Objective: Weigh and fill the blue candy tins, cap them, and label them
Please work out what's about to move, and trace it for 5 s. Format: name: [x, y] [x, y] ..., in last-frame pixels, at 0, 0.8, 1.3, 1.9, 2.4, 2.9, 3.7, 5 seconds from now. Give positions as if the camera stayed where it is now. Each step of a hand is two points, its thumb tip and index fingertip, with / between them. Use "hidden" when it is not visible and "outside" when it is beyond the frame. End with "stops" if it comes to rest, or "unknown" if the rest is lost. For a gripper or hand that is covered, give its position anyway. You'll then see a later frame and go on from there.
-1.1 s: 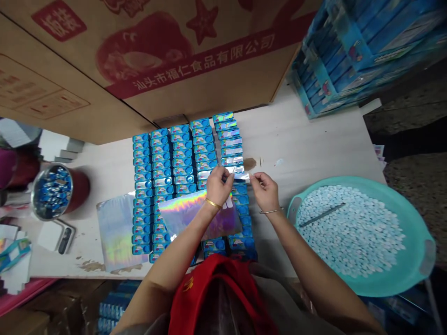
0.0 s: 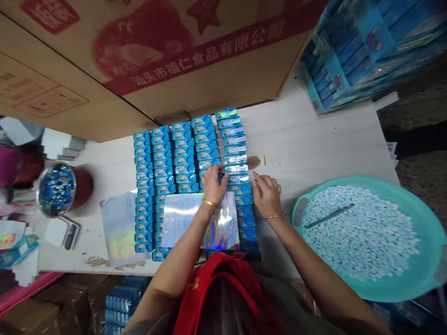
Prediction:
holographic label sheet: [200, 221] [200, 231] [199, 226] [199, 226] [199, 226] [199, 226] [199, 232] [198, 226]
holographic label strip: hidden [217, 198] [220, 204] [245, 190] [245, 187] [243, 188] stops
holographic label strip: hidden hidden hidden hidden hidden hidden [209, 204] [246, 202]
left hand: [227, 176]/[225, 170] [212, 209]/[216, 206] [211, 207]/[204, 211] [239, 186]/[232, 191] [238, 187]/[236, 189] [235, 187]/[229, 180] [204, 209]/[208, 204] [238, 201]/[237, 204]
right hand: [254, 184]/[249, 175] [220, 197]/[224, 206] [240, 203]/[228, 200] [257, 188]/[253, 193] [257, 187]/[256, 190] [253, 185]/[251, 187] [213, 203]/[214, 206] [257, 203]/[257, 209]

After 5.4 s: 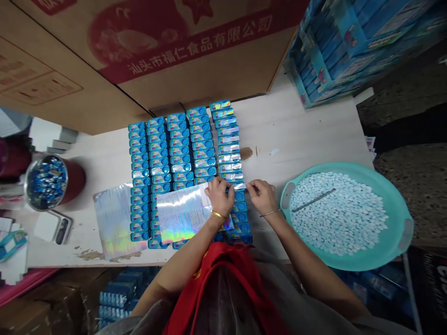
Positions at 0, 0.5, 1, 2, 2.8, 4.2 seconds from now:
holographic label strip: hidden hidden hidden [201, 213] [239, 196] hidden
left hand: [233, 186]/[231, 188] [232, 186]/[224, 179] [195, 197]/[192, 196] [189, 214]/[183, 216] [232, 197]/[230, 199] [187, 200]/[191, 195]
right hand: [246, 184]/[248, 189] [247, 189]/[243, 182] [213, 193]/[210, 183] [213, 204]/[208, 197] [249, 196]/[247, 201] [199, 192]/[200, 193]

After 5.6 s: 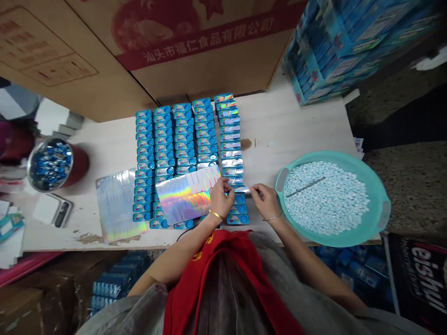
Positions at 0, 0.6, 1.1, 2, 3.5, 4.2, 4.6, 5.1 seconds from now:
holographic label sheet: [191, 195] [191, 195] [191, 195] [194, 205] [192, 194] [192, 194] [191, 200] [196, 196]
holographic label strip: hidden hidden hidden [184, 188] [241, 199] [238, 201] hidden hidden
left hand: [232, 191]/[230, 181] [231, 190]/[228, 178] [224, 185]/[223, 178] [179, 193]/[184, 189] [235, 200]/[233, 202] [229, 196]/[226, 192] [179, 181]/[179, 181] [182, 189]/[187, 187]
right hand: [251, 189]/[251, 193] [248, 188]/[248, 189] [253, 198]/[245, 189] [185, 181]/[187, 185] [250, 200]/[250, 204] [251, 196]/[249, 192] [196, 182]/[195, 175] [187, 176]/[189, 179]

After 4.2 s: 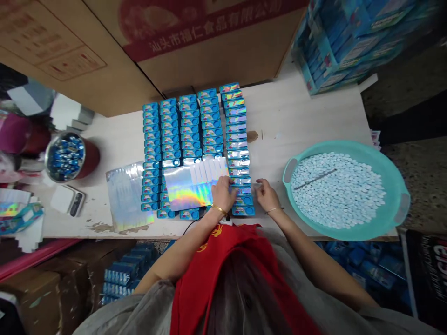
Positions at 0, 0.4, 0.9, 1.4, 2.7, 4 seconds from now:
holographic label strip: hidden hidden [189, 172] [202, 191] [246, 198] hidden
left hand: [234, 186]/[231, 182] [184, 171]/[184, 171] [187, 179]/[192, 177] [192, 189]/[187, 192] [240, 199]/[237, 193] [182, 190]/[184, 190]
right hand: [257, 186]/[255, 182] [200, 171]/[199, 164] [192, 167]/[194, 170] [214, 183]/[208, 185] [256, 200]/[255, 197] [187, 168]/[190, 169]

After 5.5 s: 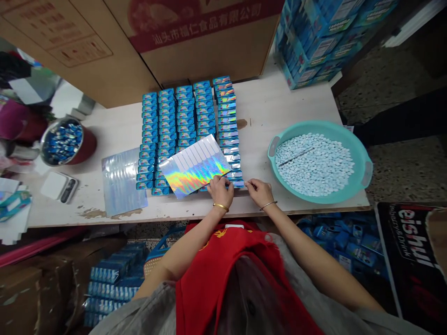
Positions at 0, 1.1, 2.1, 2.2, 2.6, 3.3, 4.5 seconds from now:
row of blue candy tins: [233, 160] [227, 158] [244, 168] [244, 169] [243, 172] [244, 177] [244, 177]
short row of blue candy tins: [226, 100] [226, 100] [226, 100] [226, 100] [226, 100] [219, 99] [239, 97]
left hand: [231, 184]/[229, 184] [233, 202]/[232, 166] [247, 190]/[249, 160] [248, 184]/[246, 158] [221, 145]/[225, 145] [224, 110]/[210, 104] [226, 72]/[221, 77]
right hand: [247, 183]/[246, 186] [227, 138]/[232, 123] [227, 136]/[226, 125] [227, 136]/[227, 124] [245, 134]/[253, 125] [212, 79]/[215, 68] [246, 69]/[246, 70]

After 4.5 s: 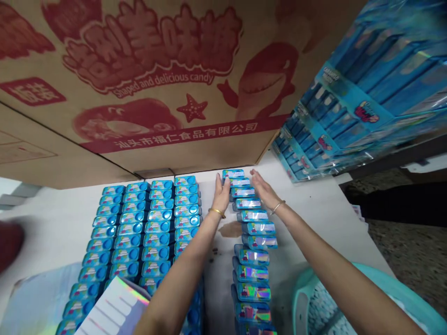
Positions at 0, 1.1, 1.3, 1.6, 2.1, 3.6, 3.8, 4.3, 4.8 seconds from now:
holographic label sheet: [115, 315] outside outside outside outside [181, 300] [176, 301] [172, 301] [172, 301]
row of blue candy tins: [253, 279] [264, 312] [269, 301] stops
short row of blue candy tins: [243, 194] [253, 205] stops
holographic label strip: hidden hidden hidden hidden hidden [158, 262] [157, 262] [132, 263] [178, 201]
left hand: [228, 178]/[220, 174] outside outside outside outside [147, 272]/[157, 262] [149, 271]/[157, 265] [104, 279]/[100, 281] [167, 200]/[165, 204]
right hand: [254, 178]/[251, 169] outside/[239, 316] outside outside outside [161, 263]/[164, 269] [161, 260]/[163, 266] [147, 273]/[152, 257] [186, 199]/[189, 208]

